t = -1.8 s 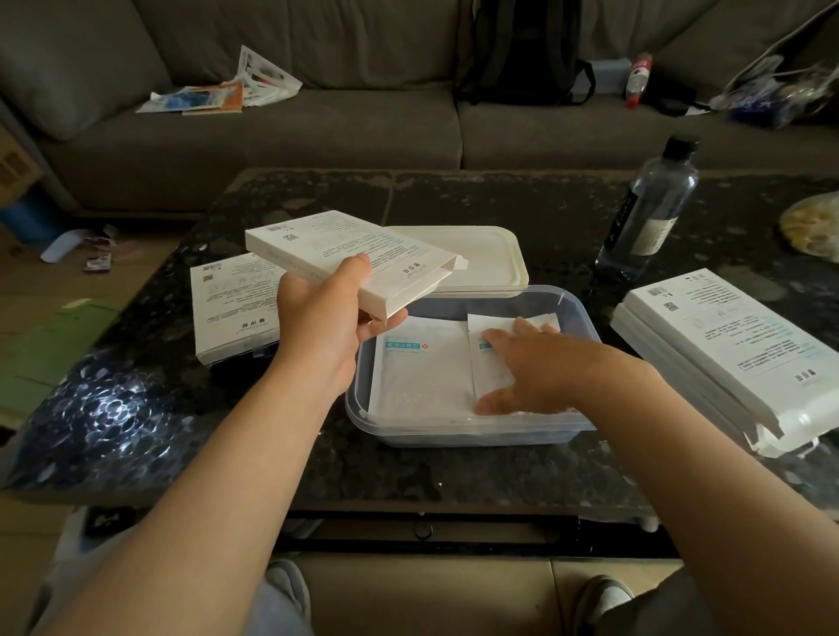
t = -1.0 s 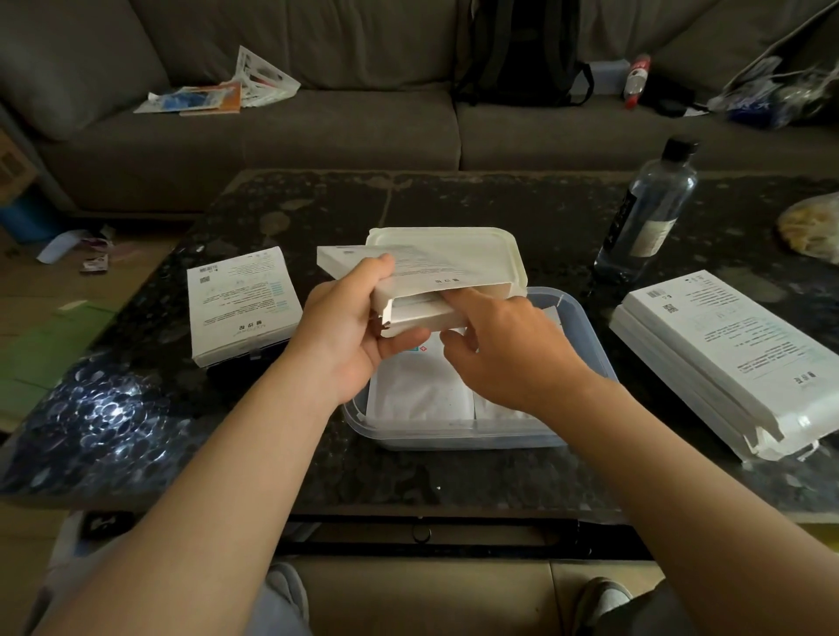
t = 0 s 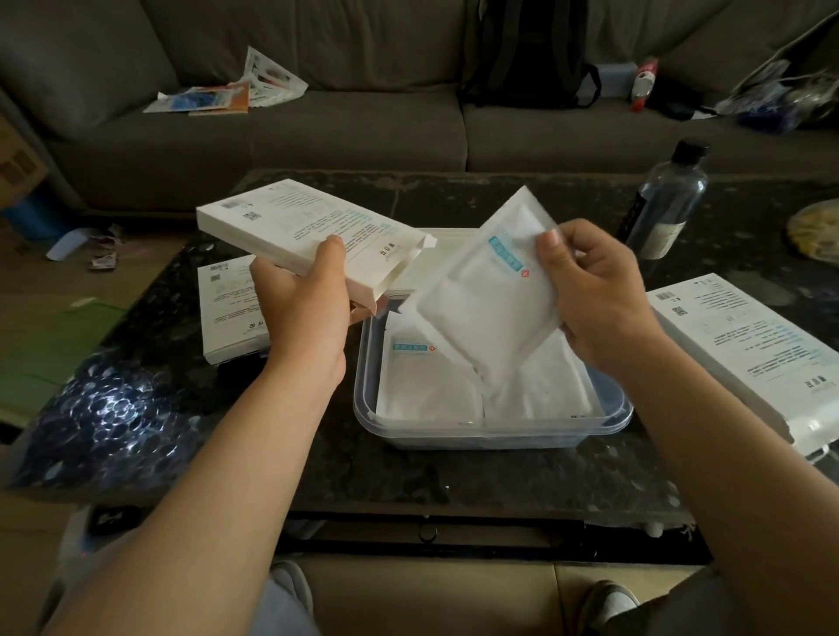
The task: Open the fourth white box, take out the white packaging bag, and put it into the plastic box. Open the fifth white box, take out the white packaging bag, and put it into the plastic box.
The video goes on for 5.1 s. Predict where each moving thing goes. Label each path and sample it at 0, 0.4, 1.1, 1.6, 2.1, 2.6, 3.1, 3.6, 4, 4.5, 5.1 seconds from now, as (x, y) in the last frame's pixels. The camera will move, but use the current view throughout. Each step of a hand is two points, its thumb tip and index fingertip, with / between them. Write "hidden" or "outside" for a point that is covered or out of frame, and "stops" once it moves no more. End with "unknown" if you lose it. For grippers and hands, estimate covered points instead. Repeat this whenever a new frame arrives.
white cardboard box: (315, 236) (317, 239) (324, 242) (332, 240) (335, 240) (350, 247) (471, 261) (792, 295) (800, 315) (778, 330) (756, 324)
white pouch with teal label: (488, 295) (451, 354) (433, 375) (423, 370) (416, 373) (437, 372) stops
left hand: (333, 239)/(293, 227) (333, 240)/(297, 228) (335, 241)/(299, 231) (344, 240)/(307, 231) (348, 241)/(315, 233) (355, 244)/(330, 237) (455, 252)/(444, 242) (769, 290)/(765, 295) (794, 351)/(755, 331) (776, 366)/(734, 346) (664, 297)/(604, 265)
right hand: (540, 232)/(530, 243) (462, 288)/(457, 299) (419, 346)/(433, 292) (419, 407)/(417, 336) (411, 410)/(406, 340) (416, 391)/(416, 330) (629, 282)/(621, 282) outside outside outside/(835, 334) (764, 277)/(753, 277)

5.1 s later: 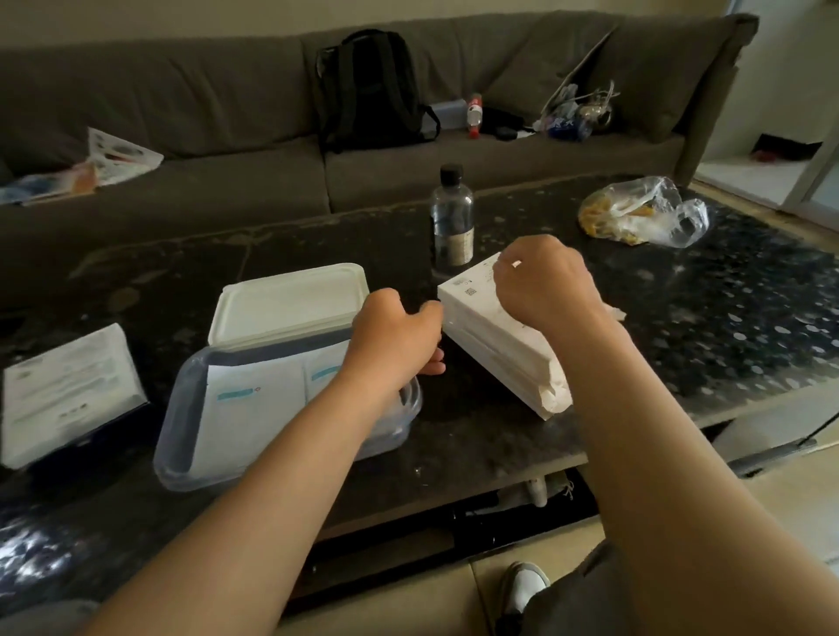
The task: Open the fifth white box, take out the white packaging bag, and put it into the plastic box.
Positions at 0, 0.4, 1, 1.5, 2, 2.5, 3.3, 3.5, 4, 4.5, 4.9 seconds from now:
white cardboard box: (71, 393) (71, 393) (112, 379) (121, 370) (166, 322) (250, 301) (276, 309) (284, 311) (268, 324) (281, 323) (262, 317)
left hand: (427, 299)/(389, 281) (160, 316)/(163, 309) outside/(19, 389) outside (84, 344)/(86, 329) (214, 328)/(206, 298) (192, 309)/(237, 304) (189, 312)/(243, 308) (195, 317)/(230, 309) (185, 316)/(230, 312) (167, 309)/(210, 306)
right hand: (497, 266)/(496, 267) (168, 304)/(164, 305) (79, 388)/(86, 368) (108, 363)/(114, 346) (160, 293)/(167, 275) (264, 311)/(284, 290) (279, 320)/(276, 295) (260, 323)/(284, 296) (303, 283)/(311, 270) (318, 270)/(303, 273) (314, 273)/(303, 259)

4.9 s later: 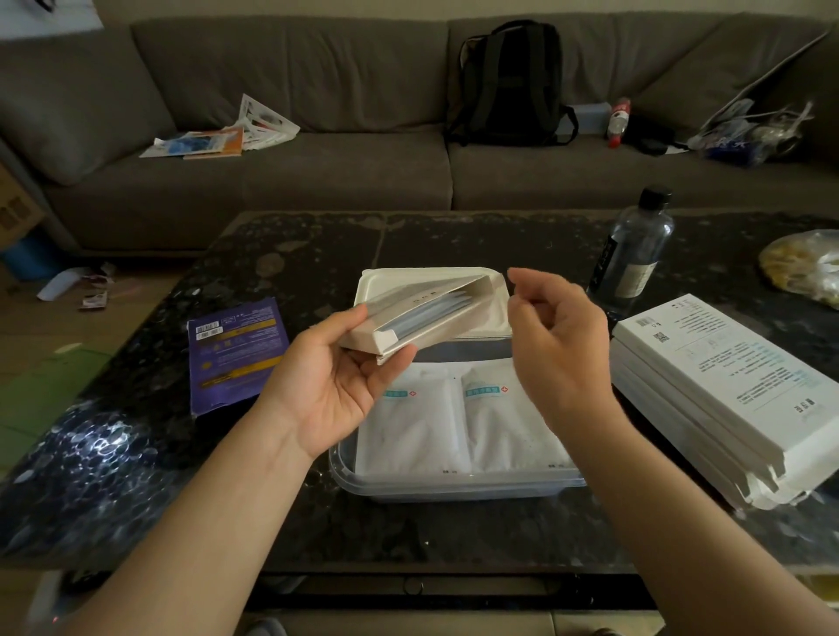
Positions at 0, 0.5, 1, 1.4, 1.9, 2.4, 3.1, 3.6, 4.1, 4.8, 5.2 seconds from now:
white cardboard box: (413, 315) (391, 313) (409, 308) (413, 322) (400, 328) (402, 333) (383, 330) (350, 315) (366, 319) (373, 319) (380, 322)
white pouch with teal label: hidden hidden hidden hidden hidden (417, 342) (428, 357) (498, 317) (512, 396) (496, 413) (503, 415)
left hand: (373, 306)/(398, 306) (366, 306)/(390, 301) (363, 300)/(393, 304) (376, 309)/(403, 311) (373, 311)/(398, 314) (378, 316)/(401, 319) (374, 322)/(391, 317) (355, 309)/(359, 301) (361, 312)/(361, 306) (366, 310)/(366, 306) (372, 313)/(373, 309)
right hand: (516, 292)/(505, 274) (414, 359)/(392, 345) (443, 343)/(428, 311) (439, 354)/(442, 305) (424, 356)/(429, 329) (431, 354)/(439, 341) (446, 363)/(441, 352) (545, 281)/(538, 275) (501, 345)/(500, 332) (460, 438)/(462, 376) (462, 431)/(469, 374)

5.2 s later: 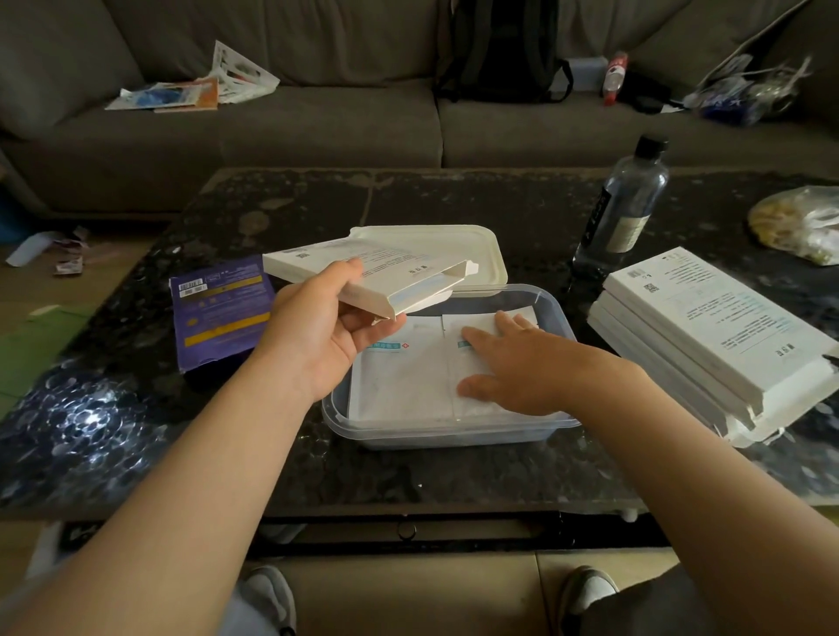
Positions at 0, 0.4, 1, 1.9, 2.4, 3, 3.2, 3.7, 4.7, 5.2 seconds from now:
white cardboard box: (371, 271) (373, 274) (383, 275) (380, 285) (352, 272) (330, 265) (315, 263) (296, 255) (290, 254) (299, 258)
white pouch with teal label: (496, 363) (495, 362) (497, 339) stops
white pouch with teal label: hidden hidden hidden hidden (398, 285) (449, 258) (466, 249) (420, 334) (389, 360) (386, 367)
left hand: (363, 261)/(363, 258) (365, 261)/(369, 261) (357, 254)/(375, 260) (355, 261)/(373, 267) (342, 261)/(353, 259) (336, 257)/(330, 253) (322, 254)/(315, 251) (299, 245)/(288, 252) (293, 245)/(279, 251) (301, 248)/(291, 254)
right hand: (455, 381)/(461, 328) (456, 384)/(464, 330) (425, 303)/(418, 252) (406, 305)/(397, 280) (420, 289)/(428, 285) (474, 227)/(487, 237) (510, 226)/(510, 229) (455, 265)/(453, 269) (370, 392)/(376, 319) (371, 407)/(367, 333)

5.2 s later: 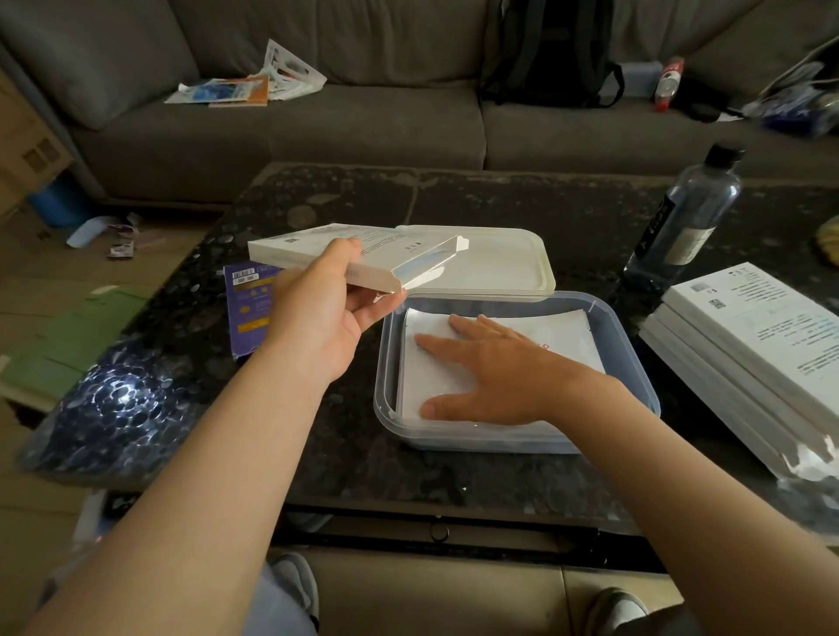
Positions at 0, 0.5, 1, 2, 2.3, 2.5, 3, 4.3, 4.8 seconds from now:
white cardboard box: (359, 253) (379, 259) (408, 261) (430, 277) (406, 270) (400, 258) (393, 256) (399, 260) (408, 266)
white pouch with teal label: hidden hidden hidden hidden (460, 306) (500, 268) (552, 286) (543, 368) (542, 368)
left hand: (362, 243)/(350, 248) (377, 247)/(370, 251) (381, 242)/(389, 255) (419, 263)/(430, 260) (408, 267)/(409, 258) (394, 259)/(389, 247) (402, 254)/(390, 243) (405, 261)/(390, 246) (412, 264)/(396, 248)
right hand: (421, 406)/(417, 331) (420, 404)/(416, 335) (449, 316)/(458, 293) (460, 315)/(447, 285) (476, 304)/(467, 294) (508, 268)/(512, 270) (623, 208)/(609, 244) (495, 393)/(503, 331) (495, 397)/(504, 325)

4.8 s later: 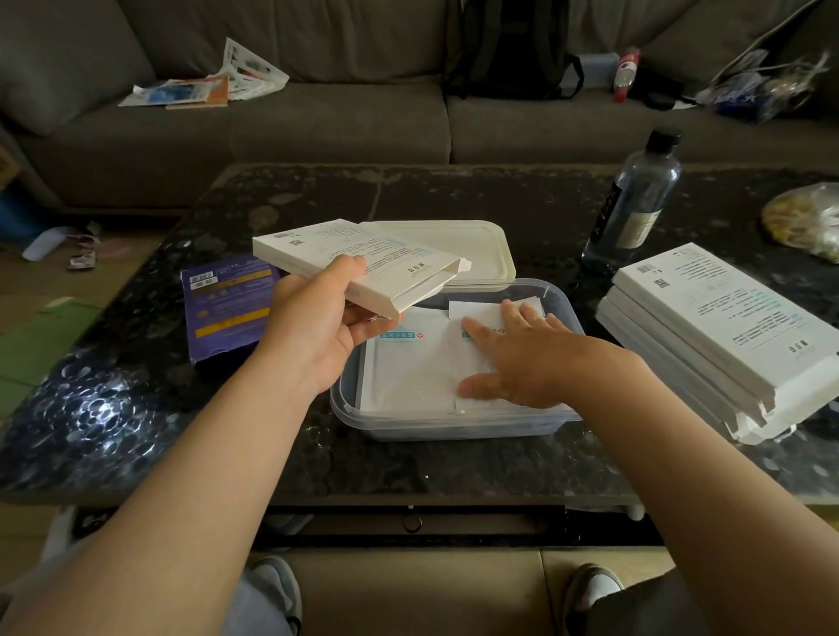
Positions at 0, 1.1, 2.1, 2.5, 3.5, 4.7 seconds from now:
white cardboard box: (361, 261) (346, 252) (377, 259) (390, 262) (347, 248) (306, 243)
white pouch with teal label: (496, 354) (485, 356) (492, 381) stops
white pouch with teal label: hidden hidden hidden hidden (447, 237) (413, 342)
left hand: (363, 258)/(348, 244) (346, 250)/(332, 237) (346, 238)/(365, 250) (359, 242)/(381, 254) (339, 241)/(340, 240) (308, 238)/(290, 239)
right hand: (455, 385)/(463, 315) (451, 366)/(467, 300) (446, 276)/(447, 238) (425, 289)/(416, 244) (469, 213)/(474, 223) (426, 323)/(412, 273)

